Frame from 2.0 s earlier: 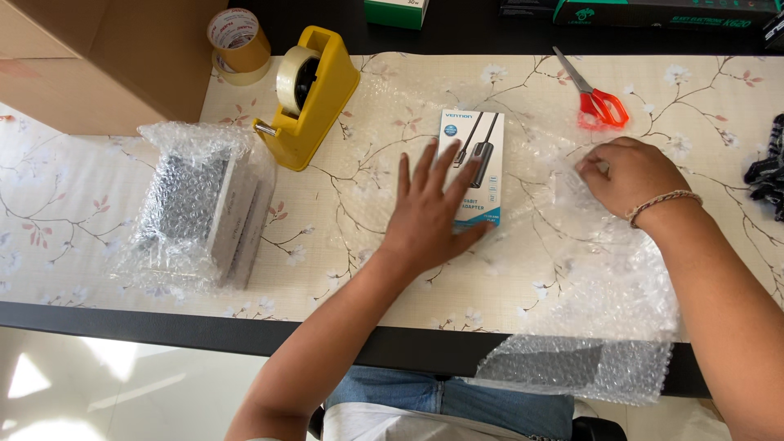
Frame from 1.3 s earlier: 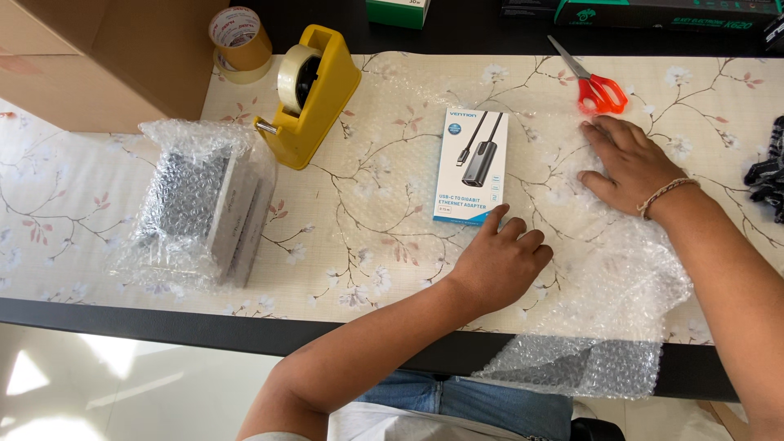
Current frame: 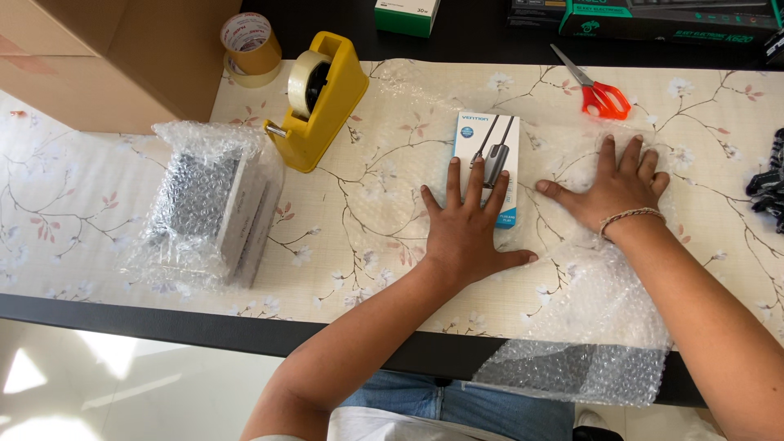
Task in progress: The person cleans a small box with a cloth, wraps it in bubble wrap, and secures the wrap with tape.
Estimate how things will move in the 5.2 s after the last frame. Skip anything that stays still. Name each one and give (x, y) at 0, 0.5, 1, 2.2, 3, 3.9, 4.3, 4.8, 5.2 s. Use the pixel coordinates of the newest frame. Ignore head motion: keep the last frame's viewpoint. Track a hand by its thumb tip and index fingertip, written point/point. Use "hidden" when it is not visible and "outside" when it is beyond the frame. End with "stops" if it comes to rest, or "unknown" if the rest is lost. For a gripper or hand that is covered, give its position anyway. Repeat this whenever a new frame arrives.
red-handled scissors: (592, 87) (592, 87) (592, 87) (593, 92) (641, 53) (614, 314) (610, 324) (628, 323) (622, 324)
left hand: (535, 258)/(504, 173) (537, 255)/(503, 168) (516, 270)/(488, 169) (545, 270)/(559, 241) (556, 258)/(569, 226) (550, 234)/(555, 227) (555, 232)/(556, 221) (558, 243)/(563, 245) (560, 260)/(565, 266)
right hand: (535, 181)/(612, 134) (543, 186)/(598, 135) (578, 191)/(613, 156) (595, 113)/(612, 114) (598, 71)/(622, 48) (596, 337)/(567, 316) (586, 341)/(556, 326) (598, 338)/(576, 333) (590, 335)/(573, 333)

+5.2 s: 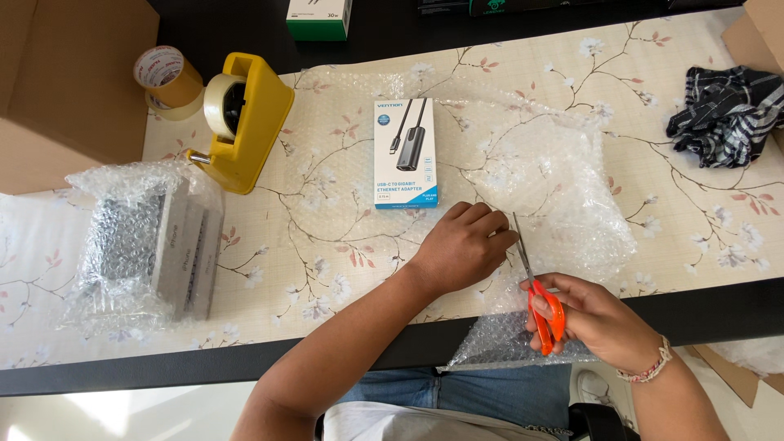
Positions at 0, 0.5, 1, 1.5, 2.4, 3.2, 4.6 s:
red-handled scissors: (534, 285) (536, 287) (540, 287) (538, 285) (536, 274) (533, 270) (524, 225)
right hand: (537, 301)/(524, 301) (536, 311)/(523, 297) (542, 308)/(528, 299) (537, 308)/(526, 298) (534, 292)/(524, 296) (527, 286)/(520, 291) (517, 231)/(510, 235)

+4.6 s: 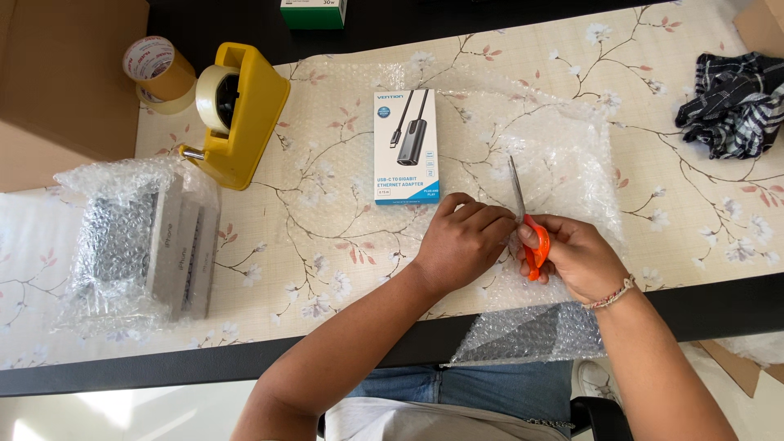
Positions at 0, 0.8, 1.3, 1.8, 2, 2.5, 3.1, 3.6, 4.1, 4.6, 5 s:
red-handled scissors: (527, 220) (519, 194) (521, 185) (518, 174) (518, 169) (519, 173) (517, 160) (514, 142) (515, 129) (516, 110) (523, 142)
right hand: (520, 227)/(513, 231) (509, 202)/(507, 207) (510, 191)/(509, 198) (506, 180)/(507, 185) (505, 175)/(507, 182) (508, 178)/(510, 190) (506, 166)/(510, 176) (499, 152)/(506, 155) (499, 140)/(505, 140) (500, 116)/(509, 120) (512, 145)/(519, 161)

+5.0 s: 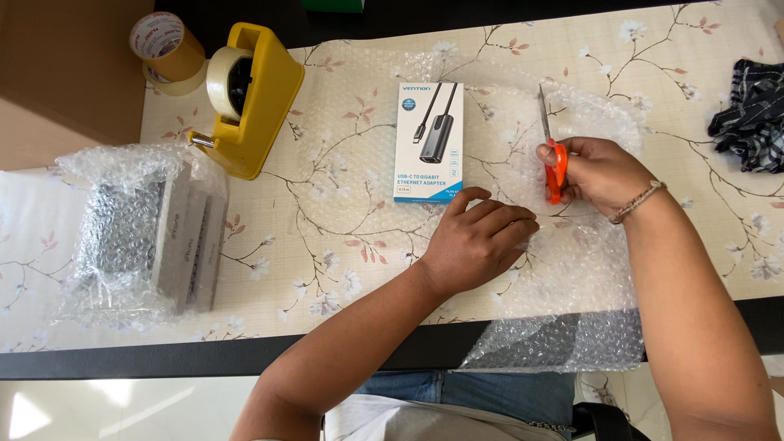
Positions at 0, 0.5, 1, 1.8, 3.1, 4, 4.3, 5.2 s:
red-handled scissors: (550, 143) (556, 128) (549, 106) (567, 91) (561, 107) (563, 104) (571, 96) (573, 93)
clear bubble wrap sheet: (496, 181) (497, 181) (495, 180) (447, 157) (431, 154) stops
left hand: (523, 228)/(532, 226) (525, 234)/(535, 229) (524, 234)/(536, 230) (468, 175)/(441, 126) (454, 208)/(433, 128) stops
right hand: (538, 147)/(543, 164) (543, 136)/(549, 149) (533, 114)/(538, 125) (549, 110)/(568, 100) (549, 128)/(542, 134) (551, 126)/(570, 105) (557, 114)/(572, 106) (533, 123)/(542, 111)

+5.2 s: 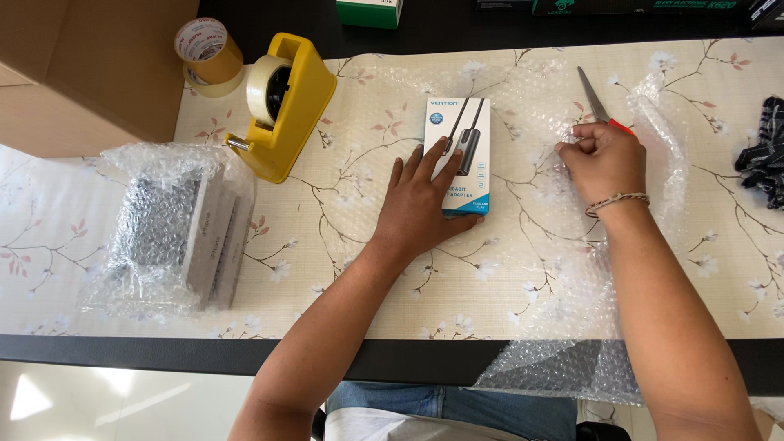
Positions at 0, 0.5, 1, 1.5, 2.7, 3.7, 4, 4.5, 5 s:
clear bubble wrap sheet: (459, 167) (461, 167) (454, 167) (485, 163) (492, 164) stops
left hand: (477, 220)/(458, 151) (456, 184)/(423, 123) (365, 154)/(338, 117) (457, 146)/(440, 100) (440, 153)/(428, 118) (450, 160)/(445, 133) (449, 160)/(443, 132) (485, 186)/(494, 164) (489, 186)/(494, 165)
right hand: (559, 147)/(569, 137) (552, 154)/(566, 138) (474, 201)/(470, 169) (472, 211)/(468, 172) (498, 152)/(505, 132) (498, 157)/(494, 150) (500, 158)/(490, 149) (506, 161)/(488, 151) (546, 139)/(564, 112)

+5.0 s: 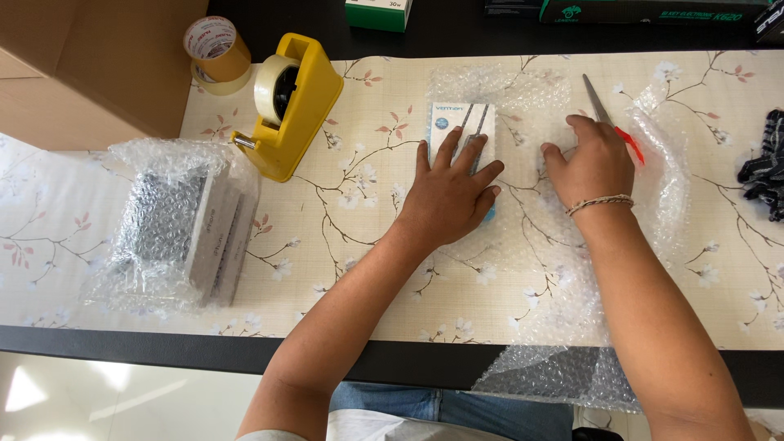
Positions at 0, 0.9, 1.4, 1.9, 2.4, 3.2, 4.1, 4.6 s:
clear bubble wrap sheet: (499, 168) (501, 166) (482, 165) (465, 164) stops
left hand: (494, 189)/(499, 168) (497, 187)/(499, 166) (483, 194)/(477, 167) (450, 146)/(450, 122) (457, 149)/(440, 143) (430, 153)/(424, 136) stops
right hand: (551, 144)/(570, 117) (532, 119)/(541, 100) (481, 119)/(489, 95) (462, 128)/(472, 101) (459, 140)/(457, 108) (450, 155)/(444, 138) (449, 147)/(441, 137) (449, 147)/(441, 136)

